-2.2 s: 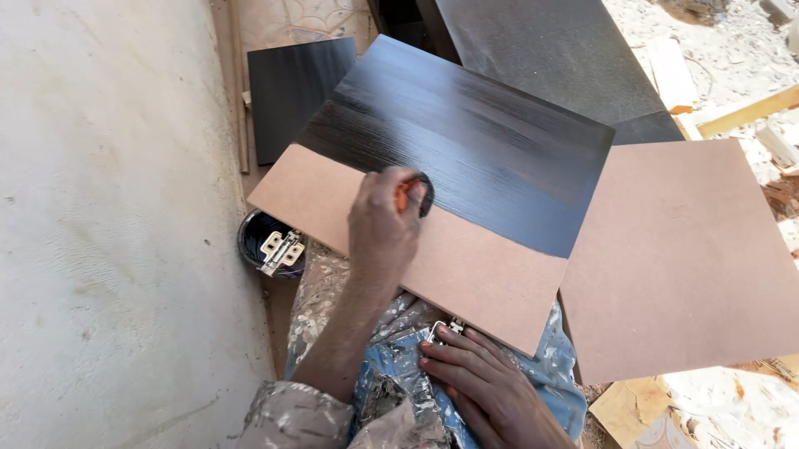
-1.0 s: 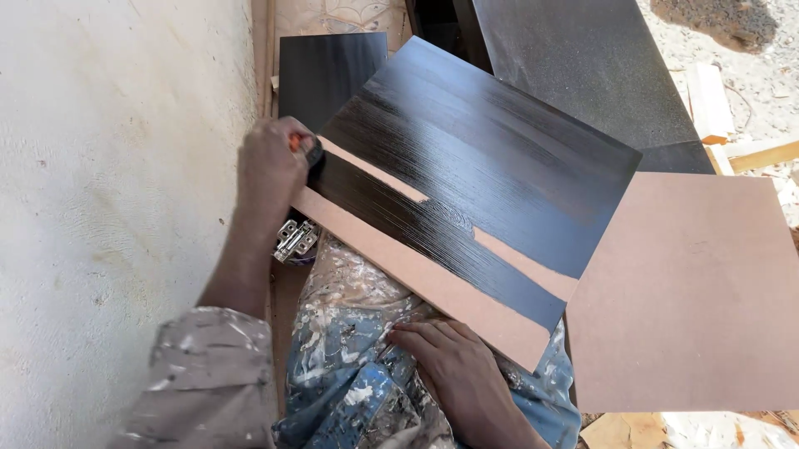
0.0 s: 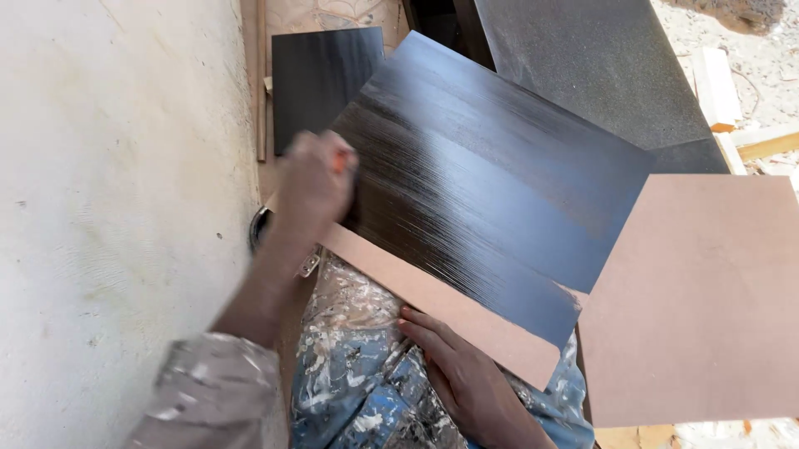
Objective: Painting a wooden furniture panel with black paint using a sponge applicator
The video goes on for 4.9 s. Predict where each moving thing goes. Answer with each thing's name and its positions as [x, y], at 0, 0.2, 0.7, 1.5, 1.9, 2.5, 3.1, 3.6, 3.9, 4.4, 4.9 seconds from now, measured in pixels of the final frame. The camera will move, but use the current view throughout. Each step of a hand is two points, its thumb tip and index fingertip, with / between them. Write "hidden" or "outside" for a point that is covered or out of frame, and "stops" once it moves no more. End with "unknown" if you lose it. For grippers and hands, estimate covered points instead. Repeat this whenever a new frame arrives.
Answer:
wooden cabinet panel with metal hinges: [464, 202] [450, 192] [454, 198] [448, 189] [461, 212] [461, 206] [459, 184] [467, 193] [455, 183] [450, 181] [447, 201]
orange and black sponge applicator: [342, 163] [506, 276] [347, 160] [494, 280] [300, 215] [298, 216] [554, 352] [395, 274] [508, 309] [391, 239] [197, 214]
left hand: [355, 171]/[350, 160] [536, 278]/[542, 258] [347, 159]/[350, 158] [472, 314]/[490, 292] [315, 215]/[311, 214] [306, 226]/[309, 209] [572, 385]/[581, 363] [393, 305]/[403, 283] [504, 324]/[504, 310] [377, 258]/[389, 244] [196, 197]/[178, 179]
right hand: [426, 364]/[398, 325] [425, 367]/[399, 338] [424, 367]/[395, 343] [423, 379]/[398, 346] [412, 384]/[383, 359] [420, 408]/[388, 375] [427, 417]/[400, 381] [441, 399]/[404, 371] [435, 402]/[414, 376] [410, 395]/[382, 366] [473, 421]/[454, 401]

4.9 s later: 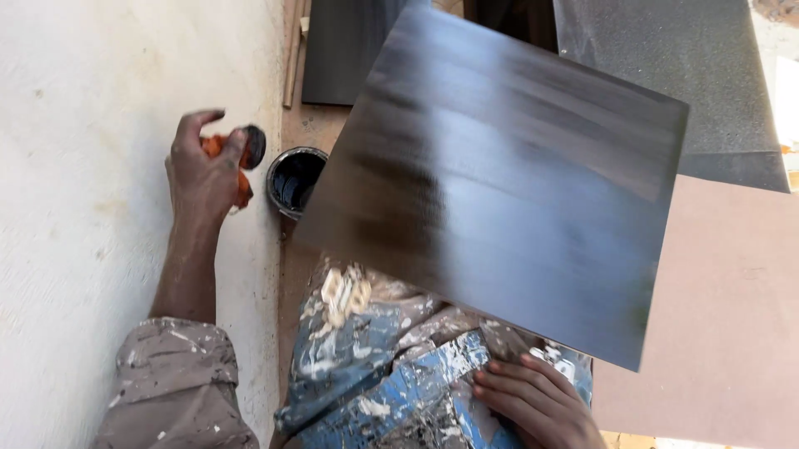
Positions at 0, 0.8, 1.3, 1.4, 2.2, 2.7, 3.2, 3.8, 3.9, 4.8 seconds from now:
wooden cabinet panel with metal hinges: [502, 185] [418, 125] [485, 180] [493, 186] [480, 216] [478, 236] [468, 207] [498, 229] [502, 224] [484, 206]
orange and black sponge applicator: [237, 155] [336, 197] [341, 199] [341, 213] [230, 204] [586, 167] [610, 194] [429, 32] [410, 7] [574, 84]
left hand: [239, 136]/[223, 114] [331, 199]/[328, 187] [340, 193]/[338, 202] [337, 195]/[340, 208] [206, 190]/[227, 171] [608, 142]/[605, 137] [721, 168]/[717, 163] [420, 26]/[434, 27] [408, 16]/[422, 20] [583, 88]/[583, 79]
right hand: [492, 415]/[473, 391] [428, 148]/[396, 116] unknown

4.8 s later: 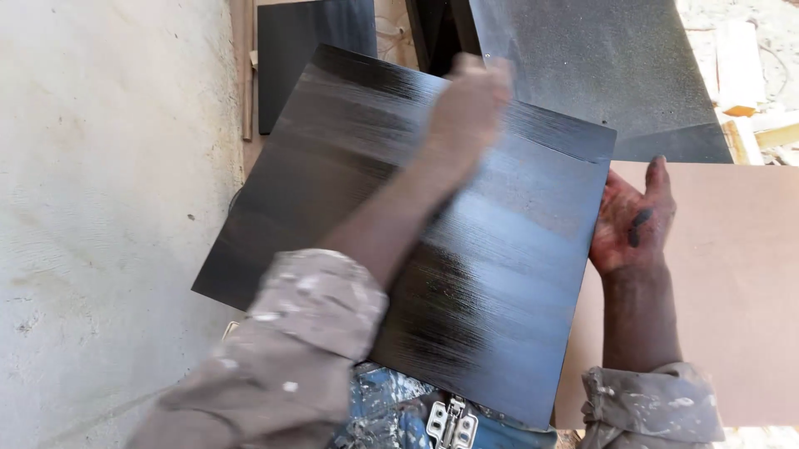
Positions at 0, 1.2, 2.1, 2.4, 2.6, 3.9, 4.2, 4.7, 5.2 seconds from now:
wooden cabinet panel with metal hinges: [415, 224] [409, 227] [403, 225] [409, 225] [407, 228] [399, 220] [303, 161] [299, 135] [396, 189]
orange and black sponge applicator: [481, 94] [424, 128] [495, 224] [310, 128] [279, 111] [223, 206] [277, 230] [303, 236] [270, 238]
left hand: [489, 97]/[489, 87] [421, 133]/[429, 106] [545, 205]/[562, 186] [299, 136]/[306, 125] [291, 111]/[287, 109] [226, 193]/[217, 192] [273, 227]/[268, 220] [298, 226]/[302, 231] [260, 224]/[273, 226]
right hand: [669, 170]/[586, 153] [661, 202]/[580, 160] [637, 251]/[593, 216] [657, 255]/[585, 209] [657, 258]/[581, 210] [515, 165]/[527, 125] [242, 137]/[240, 113] [292, 111]/[288, 77] [490, 151]/[517, 98]

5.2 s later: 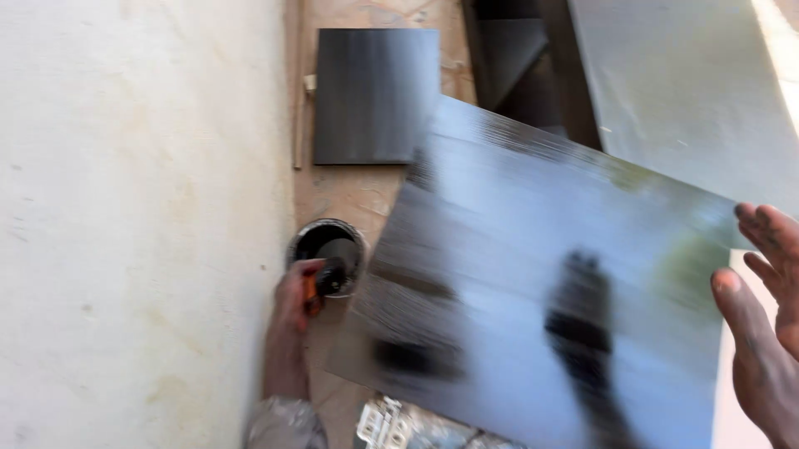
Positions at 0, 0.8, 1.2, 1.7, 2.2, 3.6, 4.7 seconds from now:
wooden cabinet panel with metal hinges: [543, 287] [528, 312] [528, 328] [495, 307] [534, 316] [525, 289] [540, 311]
orange and black sponge applicator: [320, 282] [484, 311] [493, 305] [671, 390] [418, 223] [603, 330] [281, 315]
left hand: [310, 266]/[322, 268] [507, 283]/[502, 268] [488, 311]/[496, 306] [724, 406]/[720, 391] [424, 235]/[431, 238] [595, 368]/[602, 339] [296, 311]/[293, 307]
right hand: [713, 281]/[751, 217] [765, 373]/[711, 353] outside/[694, 354] [778, 404]/[709, 381] outside/[705, 339] outside/[719, 351] outside/[736, 361]

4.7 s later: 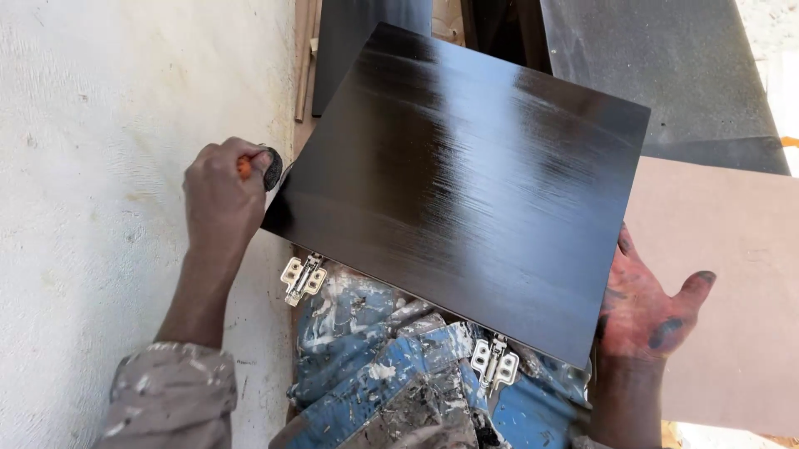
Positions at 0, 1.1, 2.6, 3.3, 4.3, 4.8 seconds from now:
wooden cabinet panel with metal hinges: [468, 190] [465, 185] [459, 190] [395, 108] [453, 142] [438, 123]
orange and black sponge applicator: [260, 167] [300, 230] [269, 225] [339, 199] [357, 93] [367, 87]
left hand: [271, 165]/[269, 164] [314, 223]/[311, 220] [266, 206]/[263, 202] [335, 207]/[335, 195] [348, 83]/[358, 74] [370, 78]/[378, 83]
right hand: [706, 282]/[612, 209] [690, 328]/[598, 255] [526, 177]/[546, 114] [332, 57]/[331, 39] [431, 6]/[438, 22] outside/[440, 6]

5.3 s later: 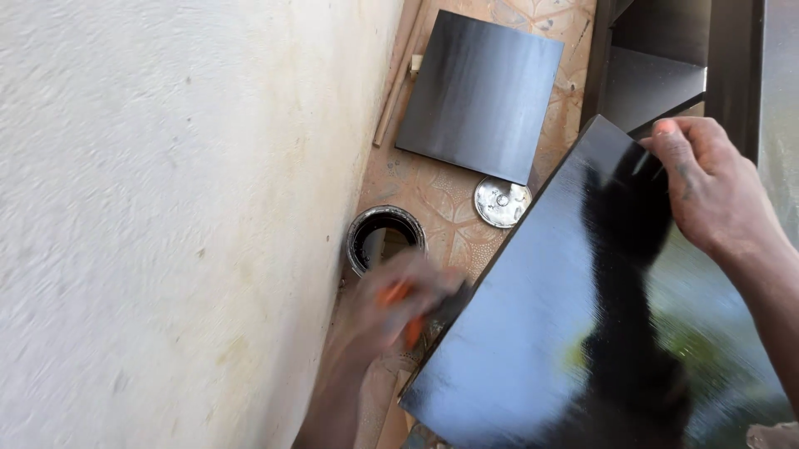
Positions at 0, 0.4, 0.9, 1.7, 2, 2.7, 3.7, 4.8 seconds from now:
wooden cabinet panel with metal hinges: [605, 306] [599, 327] [600, 331] [595, 299] [615, 324] [618, 363] [592, 370] [612, 364]
orange and black sponge applicator: [424, 306] [442, 257] [347, 410] [555, 87] [610, 112] outside [561, 135] [369, 343]
left hand: [442, 296]/[444, 290] [450, 253]/[455, 251] [349, 402]/[362, 387] [576, 86]/[582, 59] [616, 106]/[621, 118] outside/[291, 433] [577, 136]/[575, 133] [350, 340]/[348, 313]
right hand: [667, 125]/[664, 130] [661, 158]/[694, 136] [665, 150]/[684, 148] [683, 139]/[685, 149] [683, 149]/[689, 149] [745, 202]/[730, 212] [724, 195]/[703, 208] outside

